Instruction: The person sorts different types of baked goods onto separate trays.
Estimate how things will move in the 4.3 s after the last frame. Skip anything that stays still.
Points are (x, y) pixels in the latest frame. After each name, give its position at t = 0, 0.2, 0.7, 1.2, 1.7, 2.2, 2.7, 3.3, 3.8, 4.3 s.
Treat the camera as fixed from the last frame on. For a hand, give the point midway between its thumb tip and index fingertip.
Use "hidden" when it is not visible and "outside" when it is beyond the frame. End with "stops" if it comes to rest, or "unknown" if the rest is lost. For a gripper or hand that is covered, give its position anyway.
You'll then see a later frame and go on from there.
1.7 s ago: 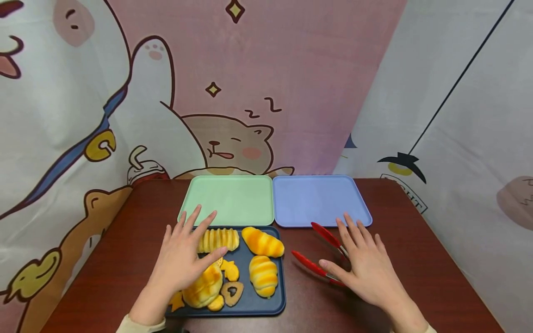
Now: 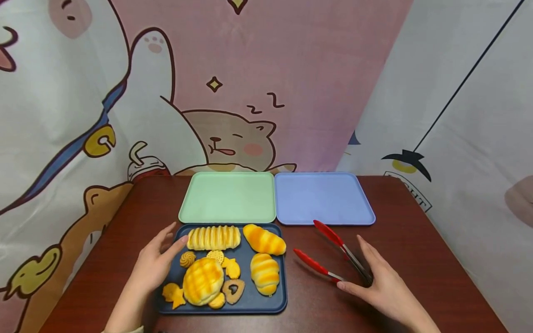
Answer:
red-tipped metal tongs: (341, 263) (341, 263) (341, 263) (343, 264) (344, 263) (337, 263) (328, 261) (317, 259) (314, 256) (313, 256)
left hand: (186, 230) (184, 230) (182, 233) (181, 238) (180, 245) stops
right hand: (354, 258) (352, 260) (349, 262) (350, 261) (351, 257) (342, 261) (329, 259) (320, 258) stops

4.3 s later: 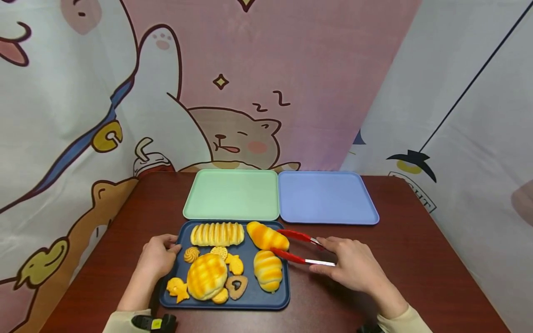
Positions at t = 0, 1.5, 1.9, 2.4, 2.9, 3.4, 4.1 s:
red-tipped metal tongs: (318, 253) (314, 214) (308, 203) (304, 202) (301, 202) (310, 199) (322, 213)
tapered orange croissant: (267, 237) (264, 210) (259, 202) stops
right hand: (320, 255) (316, 217) (311, 205) (306, 203) (303, 202) (313, 199) (324, 214)

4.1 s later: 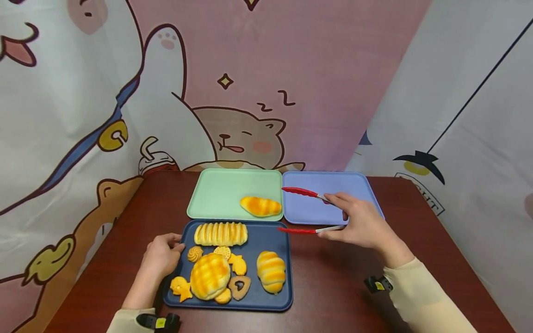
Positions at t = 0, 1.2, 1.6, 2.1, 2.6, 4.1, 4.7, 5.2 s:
red-tipped metal tongs: (326, 215) (322, 248) (318, 258) (318, 266) (318, 268) (315, 213) (307, 194) (301, 183)
short striped bread roll: (271, 272) (271, 272) (271, 272) (271, 272) (271, 271) (272, 211) (269, 192) (266, 182)
right hand: (328, 215) (319, 248) (316, 260) (315, 268) (314, 271) (315, 216) (309, 194) (303, 183)

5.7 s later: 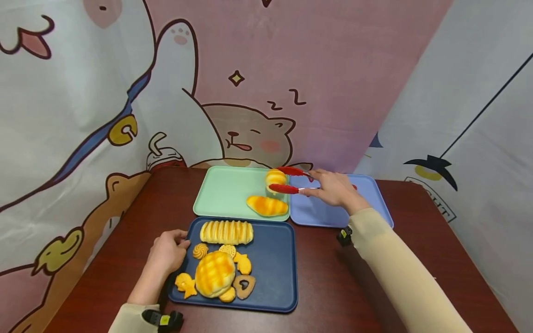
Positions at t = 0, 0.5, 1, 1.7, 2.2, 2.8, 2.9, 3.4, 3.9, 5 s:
red-tipped metal tongs: (308, 183) (305, 186) (305, 186) (309, 184) (311, 189) (299, 201) (297, 204) (284, 221) (277, 233) (276, 233)
right hand: (310, 182) (307, 185) (306, 185) (311, 185) (313, 189) (300, 202) (297, 205) (283, 221) (276, 233) (275, 235)

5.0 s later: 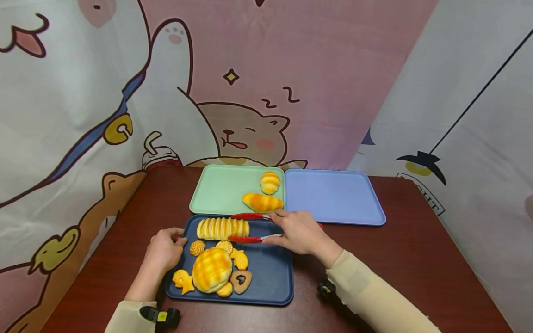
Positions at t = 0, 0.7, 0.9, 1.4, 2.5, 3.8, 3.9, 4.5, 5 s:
red-tipped metal tongs: (272, 228) (271, 222) (271, 215) (270, 192) (268, 174) (274, 174) (275, 174) (281, 186) (279, 203)
long ridged bread loaf: (223, 228) (222, 223) (221, 216) (223, 192) (230, 173) (234, 177) stops
right hand: (271, 230) (271, 224) (271, 217) (271, 194) (269, 176) (276, 174) (278, 173) (284, 187) (280, 205)

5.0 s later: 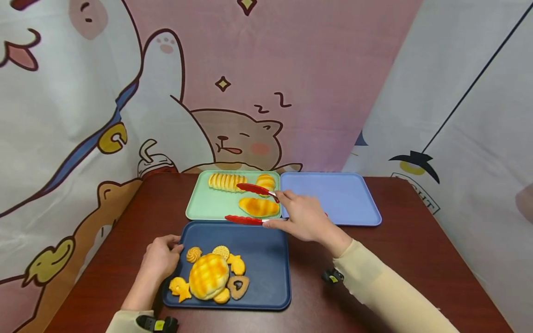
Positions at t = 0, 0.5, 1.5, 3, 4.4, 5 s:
red-tipped metal tongs: (273, 207) (265, 229) (250, 267) (251, 227) (242, 204) (242, 202)
round crosshatched bun: (209, 277) (209, 277) (209, 277) (213, 229) (213, 205) (215, 204)
right hand: (275, 209) (265, 230) (250, 269) (253, 230) (244, 208) (244, 206)

